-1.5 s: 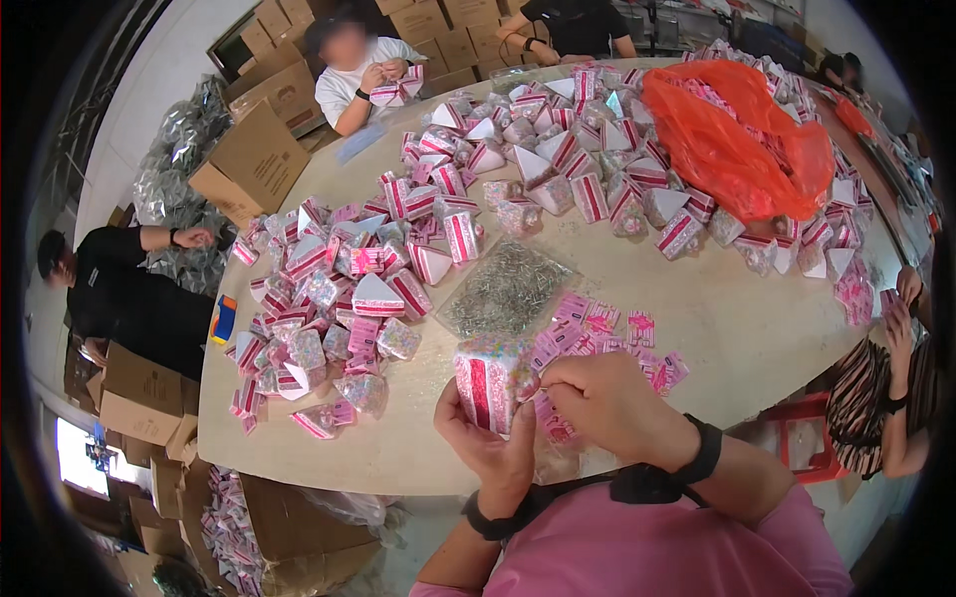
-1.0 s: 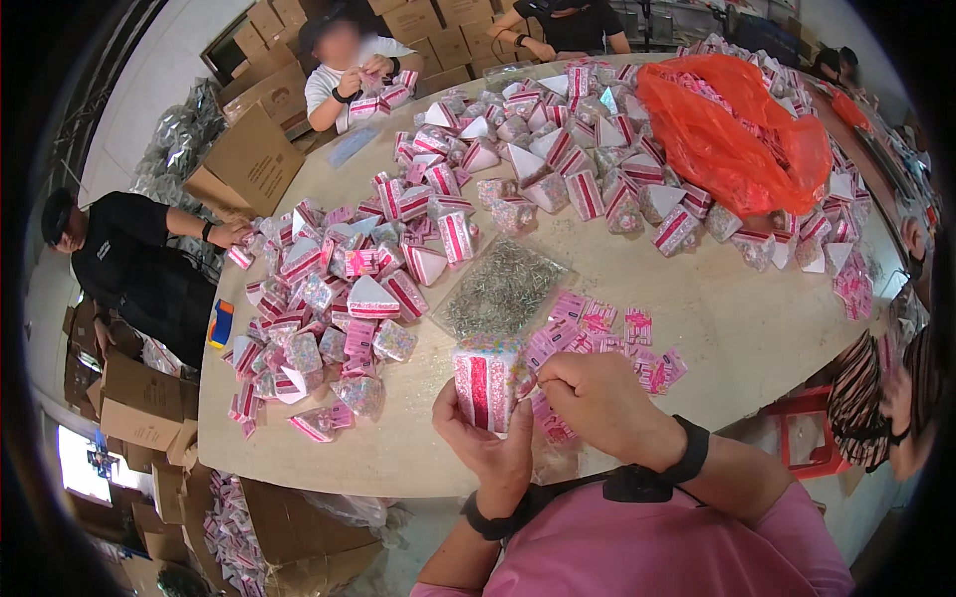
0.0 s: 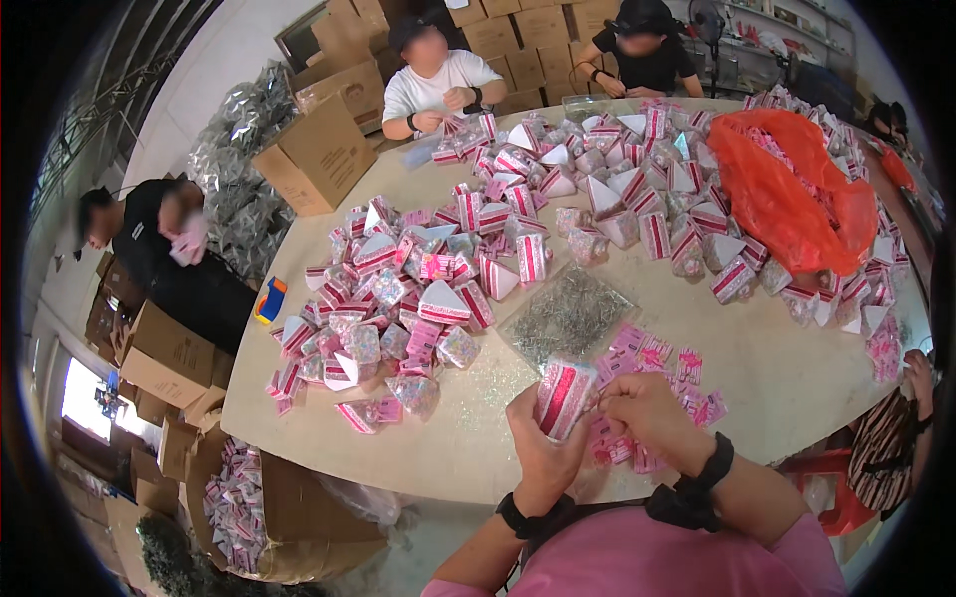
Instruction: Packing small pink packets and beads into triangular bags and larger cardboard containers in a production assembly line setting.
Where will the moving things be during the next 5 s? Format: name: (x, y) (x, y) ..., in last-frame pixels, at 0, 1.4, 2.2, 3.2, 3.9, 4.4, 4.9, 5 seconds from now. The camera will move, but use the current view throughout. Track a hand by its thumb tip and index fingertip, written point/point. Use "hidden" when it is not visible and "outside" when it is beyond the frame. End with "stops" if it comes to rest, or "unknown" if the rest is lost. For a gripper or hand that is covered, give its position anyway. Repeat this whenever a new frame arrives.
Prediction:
pink and white cake-slice ornament: (566, 398) (570, 398) (563, 399) (563, 392) (575, 394) (578, 400) stops
left hand: (582, 415)/(539, 384) (582, 418)/(547, 382) (583, 416)/(539, 392) (581, 406)/(540, 393) (577, 408)/(555, 397) (574, 411)/(559, 403) stops
right hand: (608, 407)/(602, 409) (604, 408)/(607, 408) (600, 414)/(606, 404) (616, 405)/(608, 396) (603, 422)/(603, 412) (607, 425)/(608, 402) (630, 424)/(623, 416) (628, 424)/(621, 417)

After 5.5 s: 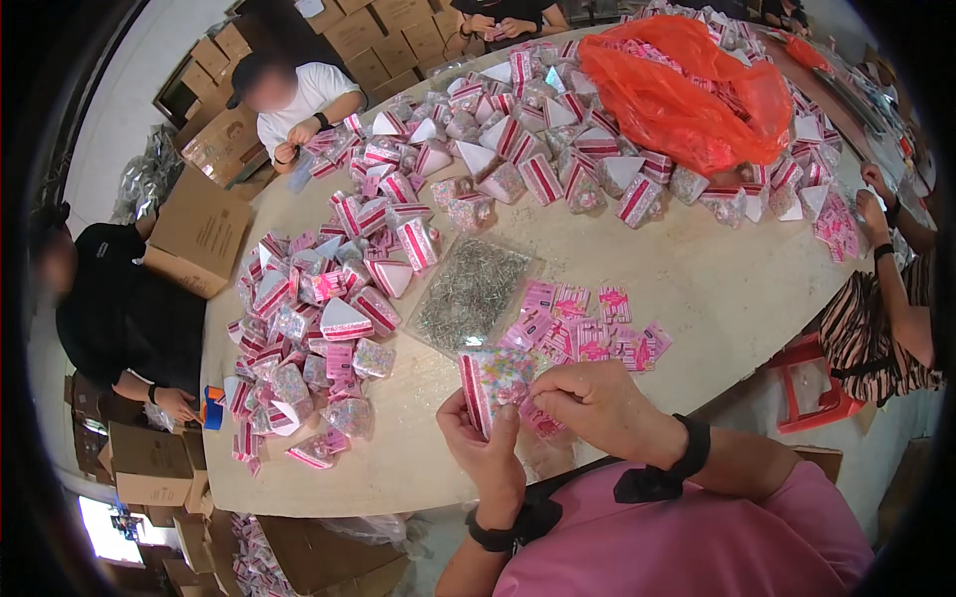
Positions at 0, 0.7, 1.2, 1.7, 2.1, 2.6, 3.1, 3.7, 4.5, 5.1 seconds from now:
pink and white cake-slice ornament: (494, 385) (487, 398) (484, 395) (491, 389) (496, 387) (492, 401) (518, 409) (511, 397) stops
left hand: (505, 405)/(473, 391) (518, 407)/(454, 393) (508, 406)/(455, 390) (517, 403)/(462, 382) (511, 401)/(467, 377) (512, 390)/(473, 374) (492, 378)/(499, 371) (531, 424)/(493, 373) (529, 418)/(492, 370) (521, 418)/(487, 373)
right hand: (545, 397)/(536, 393) (548, 389)/(543, 390) (545, 386)/(543, 387) (548, 386)/(553, 389) (549, 398)/(547, 387) (541, 410)/(551, 408) (544, 413)/(542, 405) (551, 419)/(549, 402) (531, 411)/(528, 393) (527, 408)/(542, 402)

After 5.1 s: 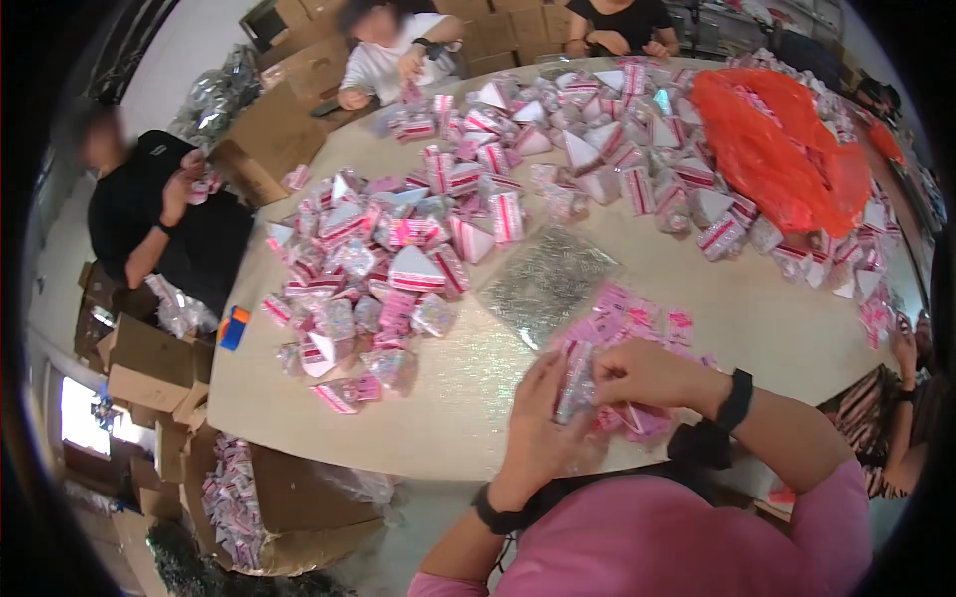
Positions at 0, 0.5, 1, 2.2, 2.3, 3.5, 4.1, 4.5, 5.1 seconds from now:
pink and white cake-slice ornament: (575, 381) (307, 237) hidden hidden hidden hidden hidden hidden hidden
clear tray of metal pins: (545, 285) (545, 285) (545, 285) (545, 285) (545, 285) (543, 316) (536, 314) (671, 310) (737, 351)
pile of pink paper tags: (630, 328) (630, 328) (630, 328) (630, 328) (630, 328) (630, 328) (630, 328) (641, 403) (653, 343)
left hand: (581, 407)/(563, 355) (288, 262)/(299, 250) (468, 370)/(465, 329) (529, 356)/(531, 348) (530, 360)/(531, 353) (555, 407)/(556, 393) (563, 390)/(571, 374) (610, 462)/(632, 444) (641, 440)/(658, 399)
right hand: (595, 398)/(608, 397) (634, 402)/(633, 408) (645, 429)/(644, 434) (706, 403)/(701, 408) (708, 401)/(704, 406) (543, 327)/(541, 316) (572, 333)/(576, 310) (722, 346)/(721, 311) (773, 366)/(775, 348)

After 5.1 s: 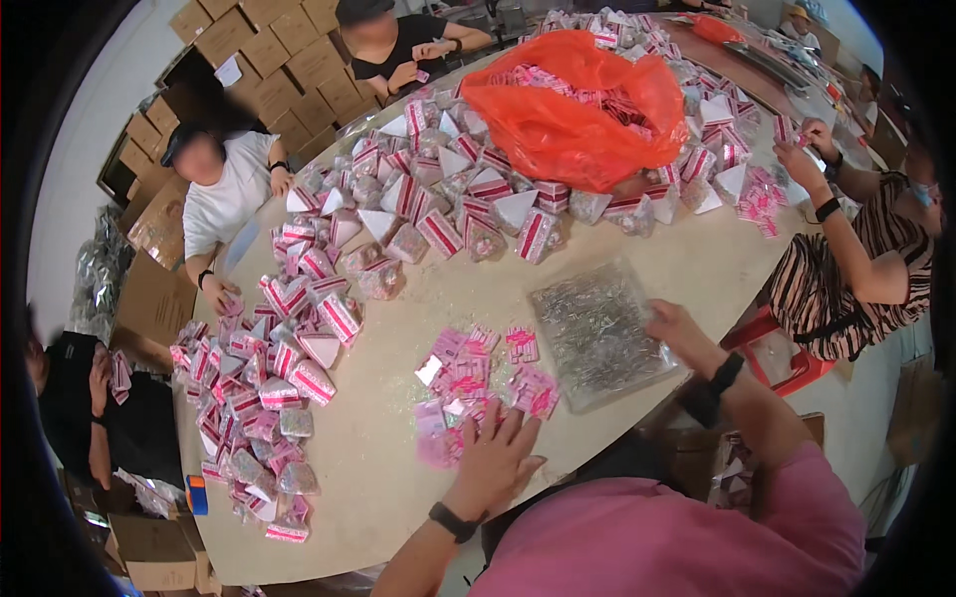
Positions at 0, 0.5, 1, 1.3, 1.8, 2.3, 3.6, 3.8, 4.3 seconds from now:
pink paper tag: hidden hidden hidden hidden hidden (483, 407) hidden hidden (469, 457)
left hand: (541, 461)/(535, 420) (552, 457)/(544, 416) (540, 467)/(523, 425) (538, 469)/(527, 440) (520, 403)/(512, 399) (475, 397)/(477, 401) (475, 426)/(473, 427) (471, 426)/(469, 434) (488, 462)/(485, 424)
right hand: (651, 326)/(646, 305) (615, 349)/(607, 341) (605, 323)/(608, 323) (603, 333)/(606, 333) (602, 347)/(606, 348) (567, 371)/(571, 369) (506, 409)/(497, 391) (490, 421)/(474, 411) (491, 450)/(494, 457)

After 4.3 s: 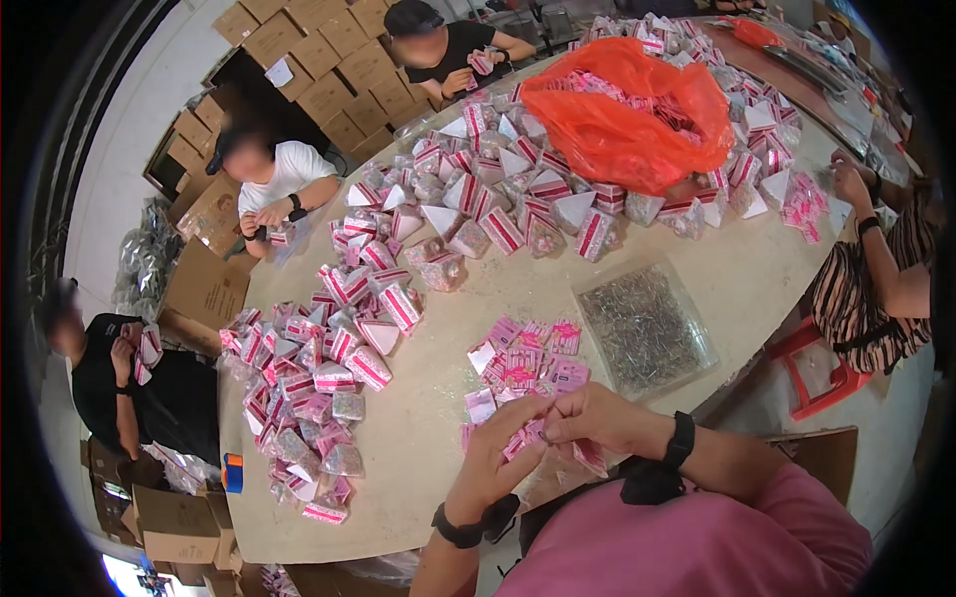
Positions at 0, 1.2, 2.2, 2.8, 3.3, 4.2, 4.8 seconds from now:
pink and white cake-slice ornament: (442, 272) (442, 272) (445, 333) (436, 411) (438, 419) (449, 419) (442, 426)
pink paper tag: (524, 439) (534, 413) (538, 378) (473, 446) (478, 455) (491, 448) (483, 439)
left hand: (543, 444)/(543, 406) (528, 398)/(530, 410) (435, 349)/(440, 330) (457, 434)/(435, 408) (471, 442)/(436, 415) (485, 442)/(434, 423) (449, 444)/(437, 437)
right hand: (546, 432)/(548, 440) (542, 407)/(536, 404) (548, 384)/(543, 382) (478, 430)/(469, 421) (486, 437)/(482, 432) (501, 441)/(496, 430) (500, 435)/(498, 410)

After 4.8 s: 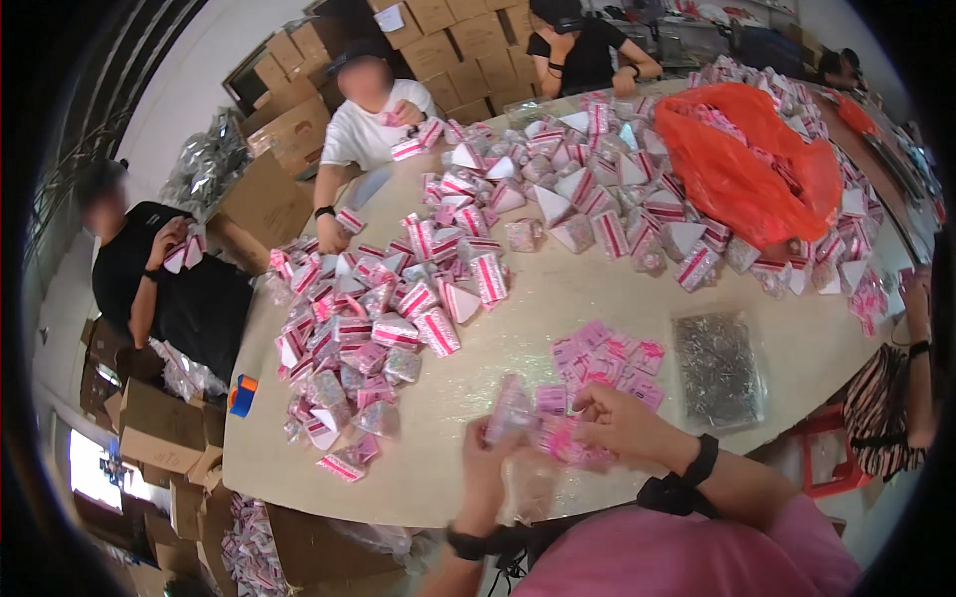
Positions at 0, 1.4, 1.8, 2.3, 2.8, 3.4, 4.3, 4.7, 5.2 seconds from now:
pink paper tag: hidden hidden (544, 412) (548, 417) (556, 414) (580, 415) (599, 422) (593, 437) (585, 443)
left hand: (514, 432)/(500, 421) (533, 431)/(524, 400) (550, 432)/(537, 397) (557, 440)/(544, 395) (562, 430)/(556, 394) (566, 432)/(579, 392) (595, 430)/(591, 430) (585, 426)/(583, 433) (587, 459)/(599, 422)
right hand: (578, 436)/(579, 411) (742, 352)/(740, 357) (732, 366)/(732, 369) (745, 355)/(740, 367) (731, 372)/(727, 367) (620, 408)/(618, 410) (616, 412)/(613, 408) (608, 420)/(601, 421) (601, 446)/(599, 452)

